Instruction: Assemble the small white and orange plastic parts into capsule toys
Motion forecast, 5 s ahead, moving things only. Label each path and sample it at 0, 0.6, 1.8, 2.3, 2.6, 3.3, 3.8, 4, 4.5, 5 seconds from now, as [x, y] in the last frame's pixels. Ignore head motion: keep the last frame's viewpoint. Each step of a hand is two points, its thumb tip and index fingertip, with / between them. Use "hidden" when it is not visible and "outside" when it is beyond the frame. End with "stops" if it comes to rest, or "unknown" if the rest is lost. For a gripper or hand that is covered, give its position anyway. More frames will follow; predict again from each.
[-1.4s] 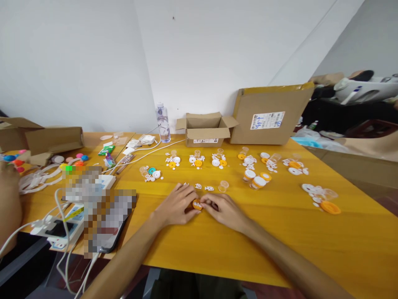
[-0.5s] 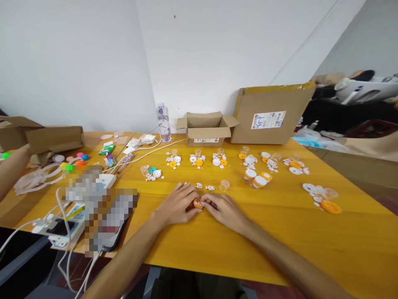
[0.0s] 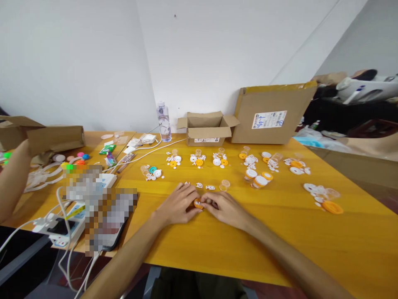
tiny white plastic insert: [208, 187] [208, 187] [208, 187] [208, 187] [208, 187] [207, 188] [204, 189] [204, 190] [198, 197] [197, 198]
right hand: [203, 204]/[200, 207] [203, 202]/[201, 207] [205, 204]/[199, 207] [209, 209]/[197, 208] [210, 211]/[196, 207] [207, 198]/[200, 197] [205, 197]/[201, 198] [205, 197]/[201, 199] [201, 199]/[196, 202] [200, 201]/[196, 202]

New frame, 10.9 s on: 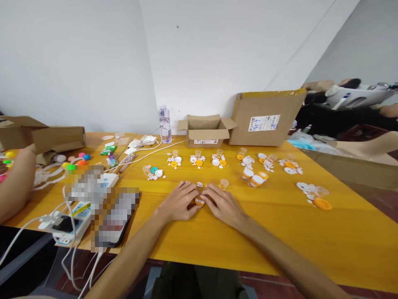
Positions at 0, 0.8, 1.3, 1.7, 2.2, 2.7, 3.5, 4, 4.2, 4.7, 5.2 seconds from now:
white round plastic cap: hidden hidden [178, 193] [179, 193] [185, 194] [193, 190] [192, 187] [192, 188] [194, 190] [196, 191] [196, 188]
left hand: [200, 205]/[199, 201] [185, 194]/[193, 189] [179, 191]/[181, 190] [181, 192]/[185, 192] [183, 199]/[190, 194] [196, 187]/[198, 191] [197, 185]/[189, 191] [198, 186]/[192, 190] [197, 185]/[195, 192] [199, 191]/[198, 191] [198, 185]/[195, 193]
right hand: [203, 195]/[202, 200] [210, 189]/[207, 190] [203, 200]/[200, 194] [199, 205]/[198, 199] [200, 202]/[198, 198] [199, 201]/[197, 198] [203, 196]/[197, 192] [200, 203]/[196, 196] [200, 204]/[197, 197] [200, 203]/[196, 196] [202, 200]/[200, 197]

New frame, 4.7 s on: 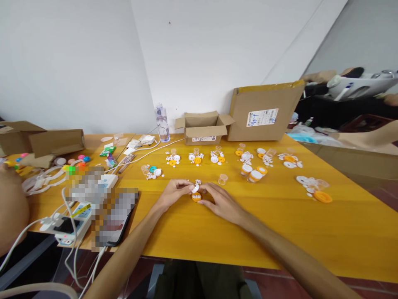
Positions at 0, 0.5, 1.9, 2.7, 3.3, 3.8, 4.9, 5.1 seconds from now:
left hand: [197, 188]/[197, 189] [196, 183]/[193, 191] [198, 187]/[193, 194] [199, 188]/[191, 195] [200, 191]/[191, 196] [200, 191]/[191, 197] [202, 200]/[194, 201] [202, 201]/[194, 201]
right hand: [199, 200]/[195, 194] [201, 197]/[199, 194] [198, 201]/[200, 198] [198, 201]/[201, 200] stops

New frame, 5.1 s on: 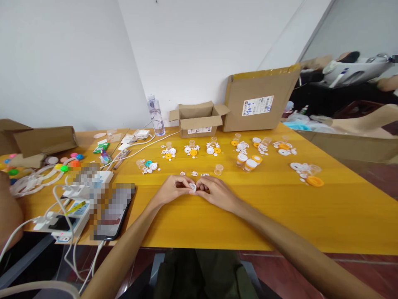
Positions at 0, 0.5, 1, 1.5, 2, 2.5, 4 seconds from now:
left hand: [197, 193]/[190, 193] [198, 195]/[193, 187] [197, 193]/[195, 186] [194, 186]/[195, 175] [359, 286]/[339, 262] [346, 264]/[337, 263] [190, 189]/[191, 183]
right hand: [194, 192]/[197, 193] [195, 192]/[197, 192] [195, 190]/[198, 192] [200, 179]/[200, 183] [173, 165]/[177, 161] [174, 167]/[179, 162] [190, 185]/[186, 185]

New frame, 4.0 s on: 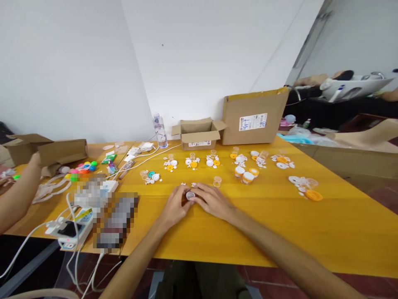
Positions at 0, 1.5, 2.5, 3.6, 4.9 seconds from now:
small white plastic part: [183, 184] [184, 175] [182, 175] [186, 174] [187, 176]
small white plastic part: hidden [201, 187] [199, 187] [195, 174] [190, 178]
left hand: [191, 200]/[191, 195] [185, 172]/[184, 176] [186, 172]/[186, 177] [190, 175]/[191, 174] [191, 177]/[192, 176]
right hand: [191, 196]/[187, 196] [200, 185]/[197, 188] [197, 186]/[196, 188] [193, 175]/[194, 174] [189, 180]/[189, 177]

